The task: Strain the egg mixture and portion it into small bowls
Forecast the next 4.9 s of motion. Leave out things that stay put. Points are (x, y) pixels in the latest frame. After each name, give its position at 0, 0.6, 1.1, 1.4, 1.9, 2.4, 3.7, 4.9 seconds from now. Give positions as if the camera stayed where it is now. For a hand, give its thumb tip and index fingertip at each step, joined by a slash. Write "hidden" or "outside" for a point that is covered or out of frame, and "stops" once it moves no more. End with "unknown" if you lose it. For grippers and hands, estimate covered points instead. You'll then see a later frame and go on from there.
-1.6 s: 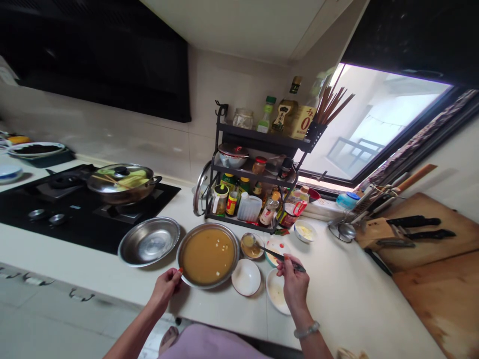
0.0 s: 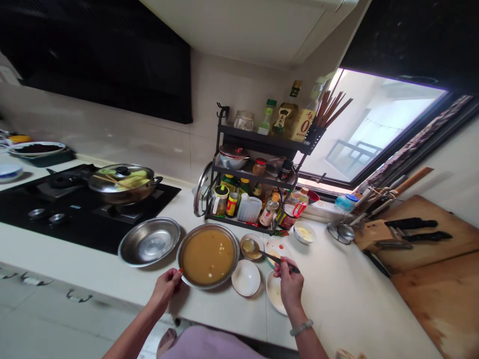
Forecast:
small steel ladle: (270, 256) (267, 256) (253, 257) (253, 258) (271, 254) (257, 253) (269, 254) (269, 258)
right hand: (283, 258)/(282, 258) (281, 257)/(279, 256) (267, 258)/(266, 257) (268, 257)/(266, 257) (285, 255)/(284, 254) (267, 266)/(262, 259) (284, 257)/(283, 256) (281, 259)/(280, 258)

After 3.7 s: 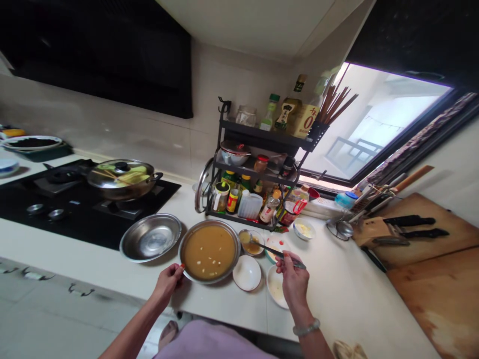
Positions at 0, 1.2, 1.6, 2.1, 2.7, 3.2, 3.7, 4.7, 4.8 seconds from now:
right hand: (286, 253)/(284, 252) (282, 254)/(281, 254) (289, 253)/(287, 253) (277, 251)/(275, 249) (274, 258)/(271, 252) (281, 258)/(281, 258) (289, 257)/(288, 257) (273, 260)/(268, 254) (274, 260)/(270, 255)

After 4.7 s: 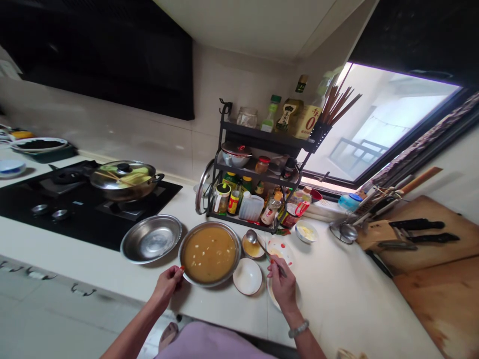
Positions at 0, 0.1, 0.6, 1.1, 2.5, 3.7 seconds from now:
small steel ladle: (265, 250) (268, 254) (267, 256) (272, 256) (269, 256) (249, 266)
right hand: (273, 264)/(269, 257) (275, 264)/(271, 259) (276, 262)/(274, 259) (287, 258)/(285, 259) (277, 265)/(274, 261) (261, 281)/(254, 274)

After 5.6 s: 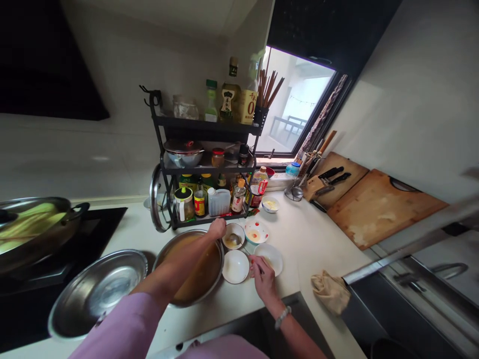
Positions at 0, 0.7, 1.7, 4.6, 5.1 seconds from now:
small steel ladle: (248, 255) (248, 247) (241, 249) hidden (187, 290)
right hand: (255, 263)/(247, 257) (258, 247)/(256, 246) (256, 246)/(254, 246) (281, 189)/(278, 190) (237, 211)/(233, 210)

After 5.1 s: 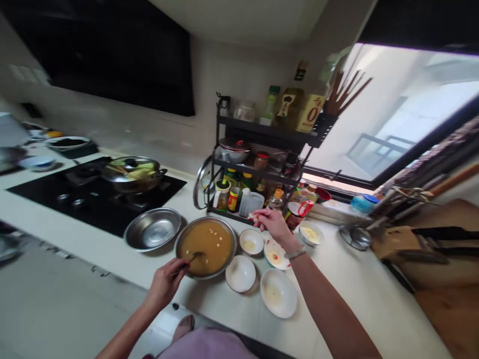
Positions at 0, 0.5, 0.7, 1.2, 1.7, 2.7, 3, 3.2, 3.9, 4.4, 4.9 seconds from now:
small steel ladle: (189, 261) (182, 261) (181, 257) (184, 254) (197, 262) (209, 272) (219, 282) (237, 293) (225, 283) (218, 277) (245, 288)
left hand: (186, 266)/(190, 265) (182, 262)/(188, 262) (180, 259)/(187, 260) (178, 261)/(188, 263) (157, 260)/(157, 267) (155, 262)/(151, 275) (163, 259)/(164, 269) (167, 258)/(168, 266) (174, 260)/(171, 269) stops
right hand: (257, 217)/(254, 214) (213, 221)/(204, 221) (211, 221)/(203, 221) (186, 262)/(184, 253) (200, 265)/(197, 263) (215, 275)/(219, 276) (229, 290)/(229, 287) (246, 302)/(247, 298) (229, 301)/(227, 291) (227, 280)/(228, 280) (256, 296)/(257, 294)

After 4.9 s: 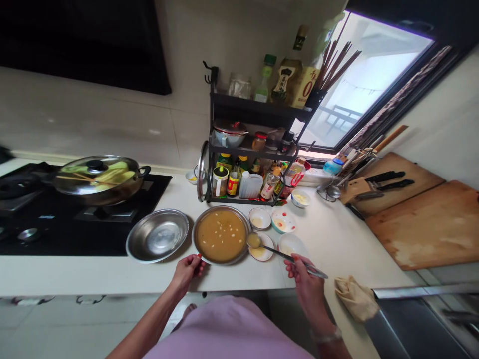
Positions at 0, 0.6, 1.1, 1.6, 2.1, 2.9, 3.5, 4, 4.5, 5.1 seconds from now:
small steel ladle: (281, 254) (281, 256) (249, 257) (260, 252) (290, 258) (260, 250) (251, 245) (262, 248) (285, 255) (275, 252)
right hand: (294, 257)/(292, 255) (287, 271)/(282, 263) (255, 260)/(250, 258) (271, 251)/(269, 250) (302, 261)/(300, 259) (267, 260)/(259, 254) (252, 246)/(248, 244) (273, 247)/(271, 247) (298, 257)/(295, 256) (283, 263)/(277, 257)

